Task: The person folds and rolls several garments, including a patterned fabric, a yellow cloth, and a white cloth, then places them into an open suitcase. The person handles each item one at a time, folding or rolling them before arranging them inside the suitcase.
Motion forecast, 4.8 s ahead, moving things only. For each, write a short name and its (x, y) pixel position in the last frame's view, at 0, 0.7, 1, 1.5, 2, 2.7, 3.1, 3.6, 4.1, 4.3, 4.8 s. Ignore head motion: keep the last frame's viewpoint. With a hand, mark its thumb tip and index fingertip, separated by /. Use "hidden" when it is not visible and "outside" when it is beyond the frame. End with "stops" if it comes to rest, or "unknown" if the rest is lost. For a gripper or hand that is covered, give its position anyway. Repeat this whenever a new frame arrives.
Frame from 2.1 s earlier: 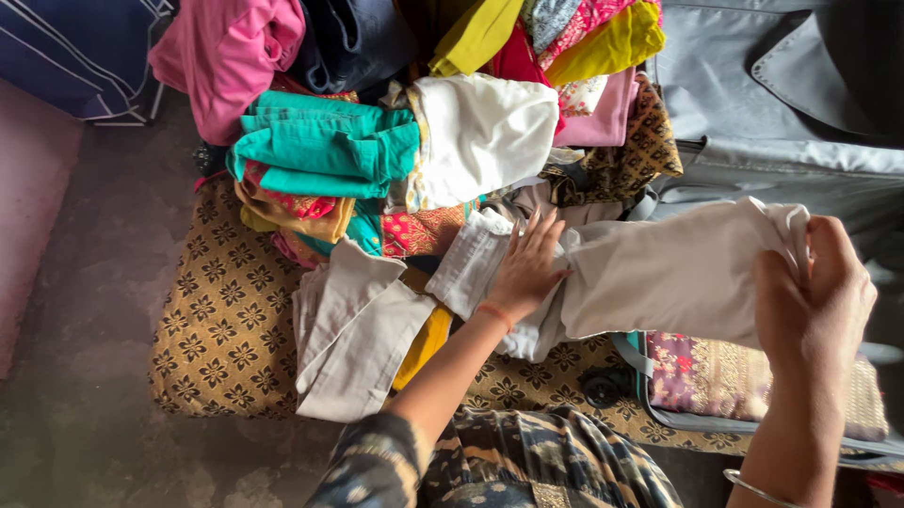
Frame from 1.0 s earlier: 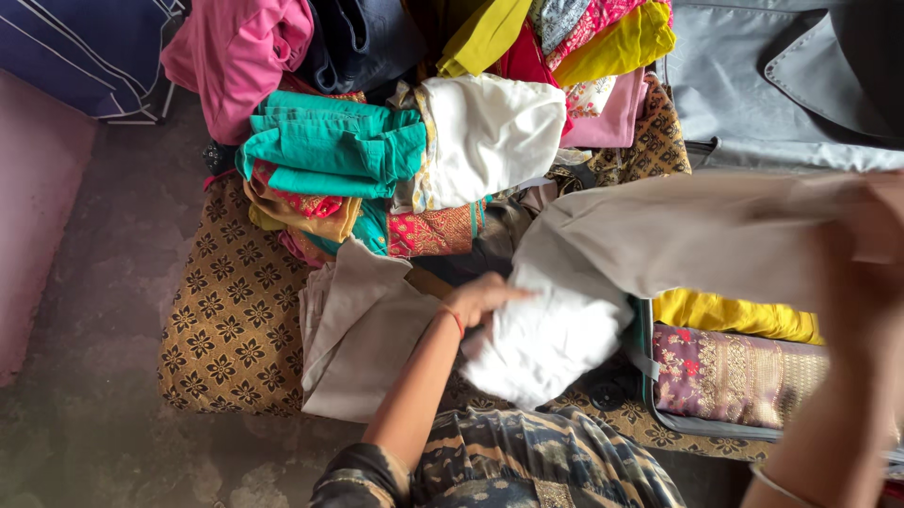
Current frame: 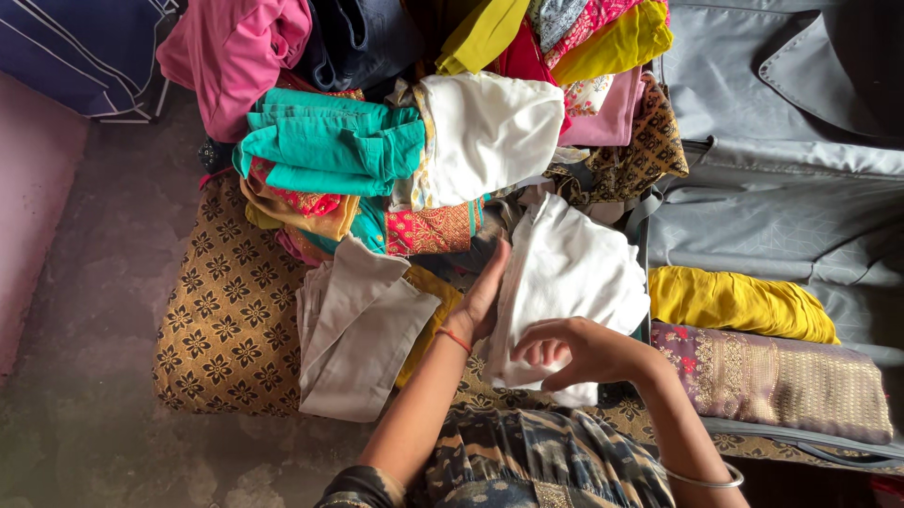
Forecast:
plain white trousers: (568, 289) (560, 307) (568, 297) (580, 273) (590, 273) (591, 273) (592, 257) (579, 274) (583, 287) stops
left hand: (522, 262)/(541, 269) (509, 340)/(530, 280) (492, 292)/(516, 283) (526, 300)/(524, 247) (532, 233)/(532, 221) (554, 302)/(562, 202) (536, 265)/(542, 174) (526, 251)/(540, 226) (540, 266)/(532, 246) (544, 248)/(532, 235) (503, 222)/(518, 245)
right hand: (545, 385)/(517, 355) (634, 265)/(625, 278) (614, 309)/(613, 260) (625, 305)/(635, 258) (652, 259)/(685, 231) (628, 310)/(653, 230) (624, 290)/(658, 208) (637, 285)/(650, 247) (638, 281)/(674, 242) (634, 266)/(674, 232) (658, 259)/(667, 247)

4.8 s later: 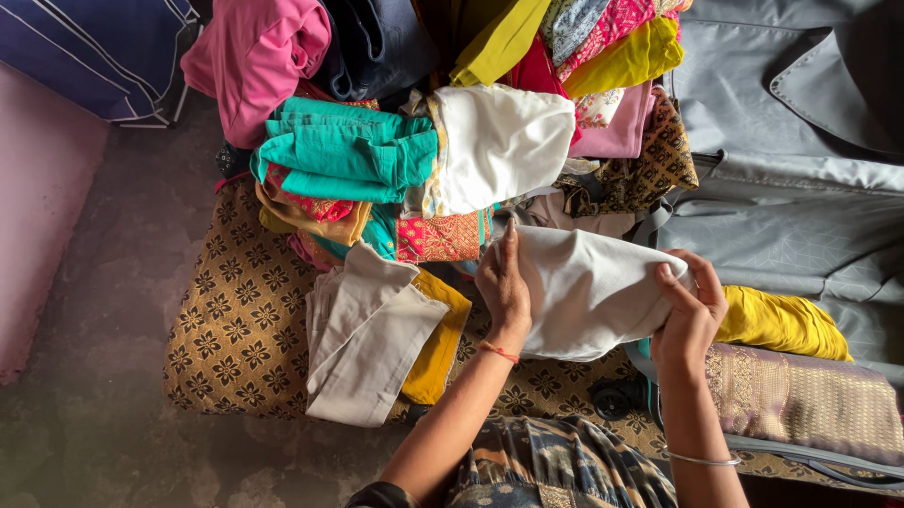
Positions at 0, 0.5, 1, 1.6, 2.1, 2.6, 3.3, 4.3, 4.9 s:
plain white trousers: (589, 289) (593, 291) (592, 293) (593, 290) (594, 293) (584, 284) (587, 285) (582, 291) (565, 319)
left hand: (508, 228)/(522, 251) (538, 232)/(536, 231) (551, 251)/(536, 223) (538, 241)/(534, 238) (558, 285)/(553, 247) (527, 242)/(530, 241) (553, 285)/(540, 211) (538, 304)/(536, 233) (528, 309)/(516, 276)
right hand: (660, 268)/(669, 256) (665, 263)/(667, 256) (675, 267)/(674, 264) (668, 265)/(672, 254) (683, 263)/(681, 257) (626, 283)/(691, 236) (649, 278)/(643, 263) (609, 329)/(634, 253) (610, 326)/(630, 285)

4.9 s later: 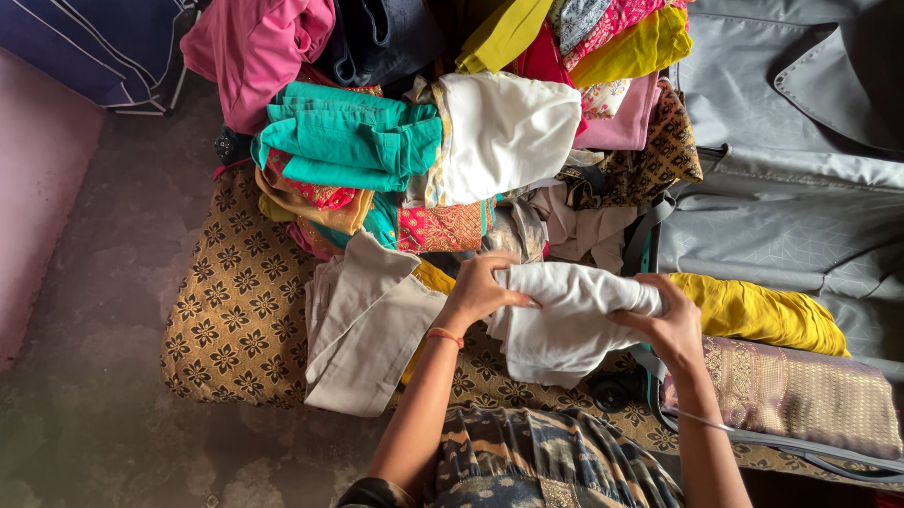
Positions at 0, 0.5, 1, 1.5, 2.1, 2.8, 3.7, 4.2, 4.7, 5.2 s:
plain white trousers: (568, 313) (589, 296) (583, 283) (590, 290) (588, 297) (572, 304) (579, 308) (576, 305) (572, 319) (595, 324)
left hand: (531, 303)/(518, 270) (554, 284)/(519, 224) (546, 257)/(519, 220) (550, 263)/(503, 194) (556, 266)/(572, 232) (550, 267)/(569, 243) (526, 311)/(544, 237) (526, 311)/(545, 240) (518, 309)/(547, 253) (560, 302)/(551, 242)
right hand: (613, 320)/(633, 280) (639, 273)/(697, 242) (628, 291)/(675, 233) (634, 282)/(681, 226) (644, 265)/(679, 221) (601, 342)/(619, 266) (601, 351)/(645, 264) (595, 337)/(648, 263) (604, 337)/(645, 283) (668, 321)/(662, 308)

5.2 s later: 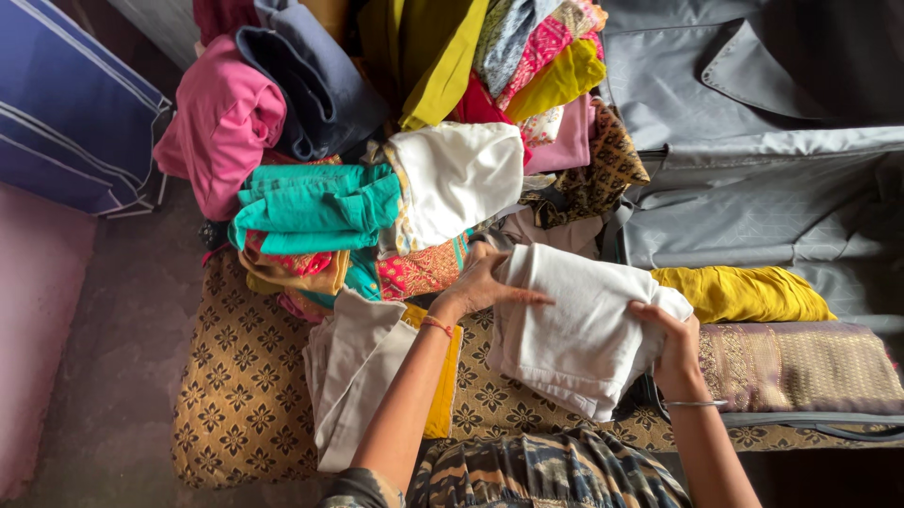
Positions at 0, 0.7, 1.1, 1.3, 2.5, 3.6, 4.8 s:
plain white trousers: (576, 327) (608, 315) (646, 298) (657, 294) (649, 284) (726, 272) (693, 214)
left hand: (538, 314)/(520, 259) (576, 258)/(565, 245) (613, 262)/(559, 229) (635, 301)/(564, 213) (625, 314)/(555, 216) (679, 299)/(697, 222) (669, 250)/(662, 179)
right hand: (640, 310)/(635, 299) (665, 309)/(688, 278) (694, 286)/(711, 260) (702, 272)/(726, 249) (662, 326)/(700, 258) (723, 325)/(782, 258) (704, 253)/(718, 196)

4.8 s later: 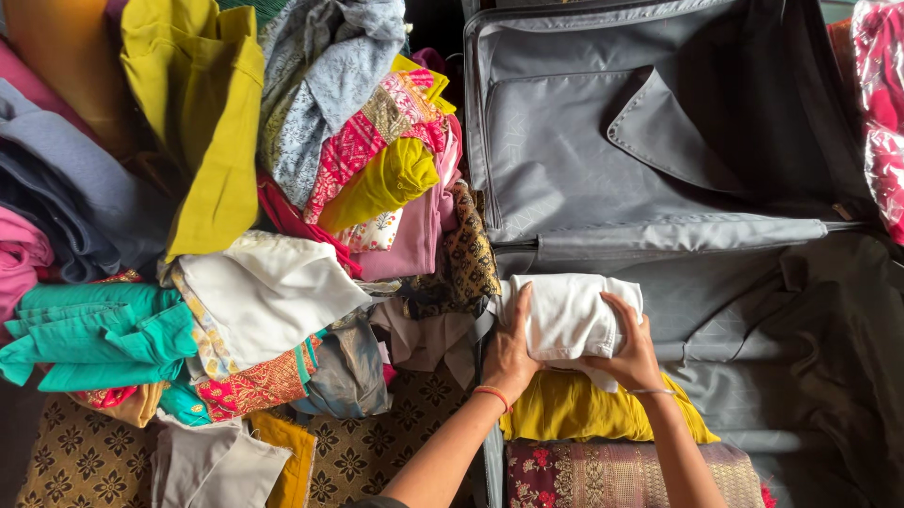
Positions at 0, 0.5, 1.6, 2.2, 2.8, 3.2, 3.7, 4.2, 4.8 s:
left hand: (543, 359)/(527, 284) (514, 336)/(527, 272) (545, 373)/(555, 295) (538, 380)/(552, 314) (534, 375)/(542, 335) (526, 372)/(538, 336) (525, 373)/(537, 336) (516, 399)/(529, 367) (529, 411)/(520, 385)
right hand: (582, 365)/(604, 297) (578, 348)/(603, 276) (562, 322)/(569, 282) (556, 345)/(571, 305) (550, 378)/(572, 338) (536, 395)/(546, 354) (517, 409)/(538, 364) (537, 395)/(564, 357) (619, 394)/(651, 369)

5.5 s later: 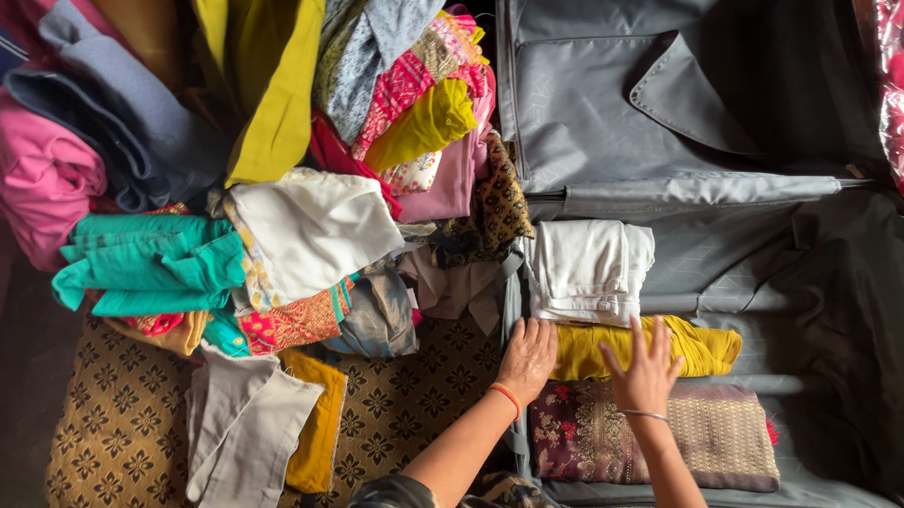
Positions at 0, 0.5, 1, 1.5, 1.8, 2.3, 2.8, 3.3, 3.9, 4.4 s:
cream lace garment with gold trim: (308, 236) (308, 236) (308, 236) (305, 249) (307, 252) (454, 355) (542, 379) (517, 364) (538, 363) (508, 370)
left hand: (550, 356)/(547, 320) (515, 323)/(509, 286) (463, 301)/(461, 267) (334, 212)/(331, 198) (385, 234)/(383, 235) (604, 391)/(588, 370) (509, 393)/(505, 340) (491, 363)/(492, 339) (467, 317)/(470, 292) (464, 333)/(484, 318)
right hand: (600, 345)/(633, 315) (518, 322)/(539, 282) (471, 306)/(493, 265) (440, 299)/(464, 253) (430, 307)/(454, 255) (575, 350)/(560, 334) (570, 363)/(580, 338) (589, 376)/(620, 338) (583, 402)/(583, 366) (556, 395)/(574, 345)

